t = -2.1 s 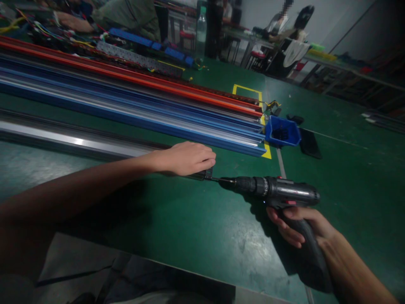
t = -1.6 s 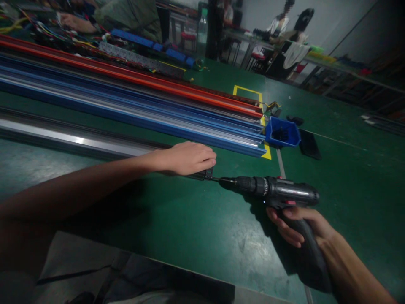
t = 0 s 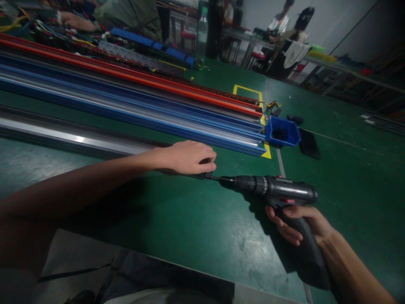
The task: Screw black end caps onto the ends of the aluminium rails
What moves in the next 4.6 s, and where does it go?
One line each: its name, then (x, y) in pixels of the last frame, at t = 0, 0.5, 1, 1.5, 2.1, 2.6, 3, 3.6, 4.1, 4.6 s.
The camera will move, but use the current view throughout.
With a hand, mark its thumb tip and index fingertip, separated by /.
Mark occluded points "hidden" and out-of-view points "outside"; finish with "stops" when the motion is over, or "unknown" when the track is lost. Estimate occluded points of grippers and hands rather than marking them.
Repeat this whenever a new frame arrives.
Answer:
left hand: (215, 167)/(207, 167) (212, 166)/(206, 167) (208, 178)/(211, 170) (212, 173)/(207, 171) (212, 168)/(206, 170) stops

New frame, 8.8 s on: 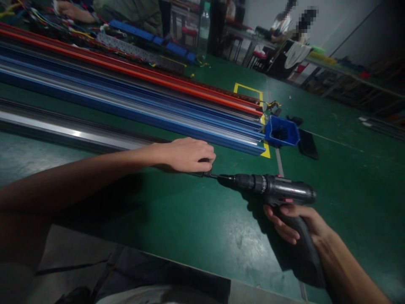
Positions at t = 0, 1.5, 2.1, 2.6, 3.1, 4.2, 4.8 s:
left hand: (212, 166)/(205, 167) (212, 166)/(206, 167) (195, 174)/(204, 163) (195, 174)/(209, 162) (195, 174)/(206, 171) (201, 176)/(206, 171) (199, 177)/(207, 170)

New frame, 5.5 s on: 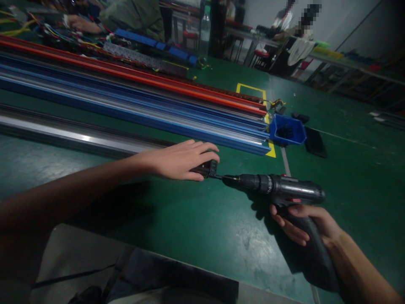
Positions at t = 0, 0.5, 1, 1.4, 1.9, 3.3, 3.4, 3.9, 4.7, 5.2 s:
right hand: (289, 211)/(274, 211) (290, 210)/(275, 215) (288, 210)/(279, 217) (288, 210)/(280, 217) (286, 207)/(278, 215) (289, 210)/(279, 217) (289, 210)/(279, 216) (289, 211)/(279, 217) (289, 210)/(279, 216) (288, 208)/(277, 213)

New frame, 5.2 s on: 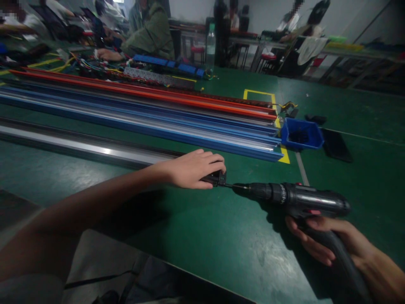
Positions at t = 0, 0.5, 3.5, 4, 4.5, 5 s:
left hand: (213, 186)/(222, 175) (212, 186)/(222, 175) (217, 170)/(225, 113) (218, 189)/(227, 167) (217, 185)/(226, 166) (218, 186)/(222, 166)
right hand: (307, 221)/(295, 226) (308, 222)/(295, 227) (308, 221)/(293, 226) (308, 222)/(294, 227) (309, 223)/(287, 224) (307, 223)/(299, 234)

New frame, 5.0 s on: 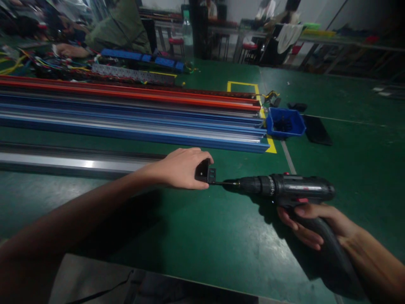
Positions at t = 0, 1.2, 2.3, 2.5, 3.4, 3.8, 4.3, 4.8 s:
right hand: (296, 211)/(290, 222) (296, 211)/(286, 217) (296, 209)/(284, 215) (296, 209)/(284, 215) (297, 209)/(285, 216) stops

